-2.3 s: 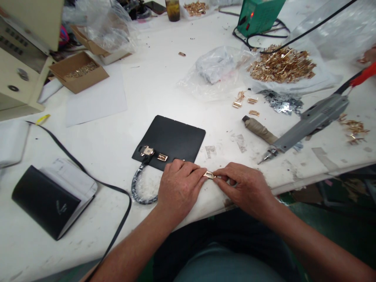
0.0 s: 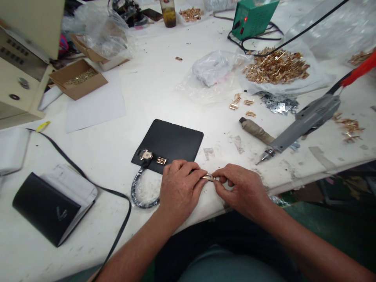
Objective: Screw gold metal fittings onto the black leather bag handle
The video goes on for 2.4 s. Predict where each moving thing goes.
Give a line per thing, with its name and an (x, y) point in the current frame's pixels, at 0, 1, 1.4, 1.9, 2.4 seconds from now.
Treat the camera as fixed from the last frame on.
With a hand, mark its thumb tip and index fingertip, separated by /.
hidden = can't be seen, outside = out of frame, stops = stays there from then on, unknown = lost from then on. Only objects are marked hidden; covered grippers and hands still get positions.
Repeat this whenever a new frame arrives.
gray electric screwdriver: (304, 125) (300, 127) (333, 125) (242, 112) (272, 113)
right hand: (220, 181)/(214, 178) (283, 127)/(289, 128) (305, 125)/(296, 117) (219, 142)/(225, 127) (224, 141)/(241, 118)

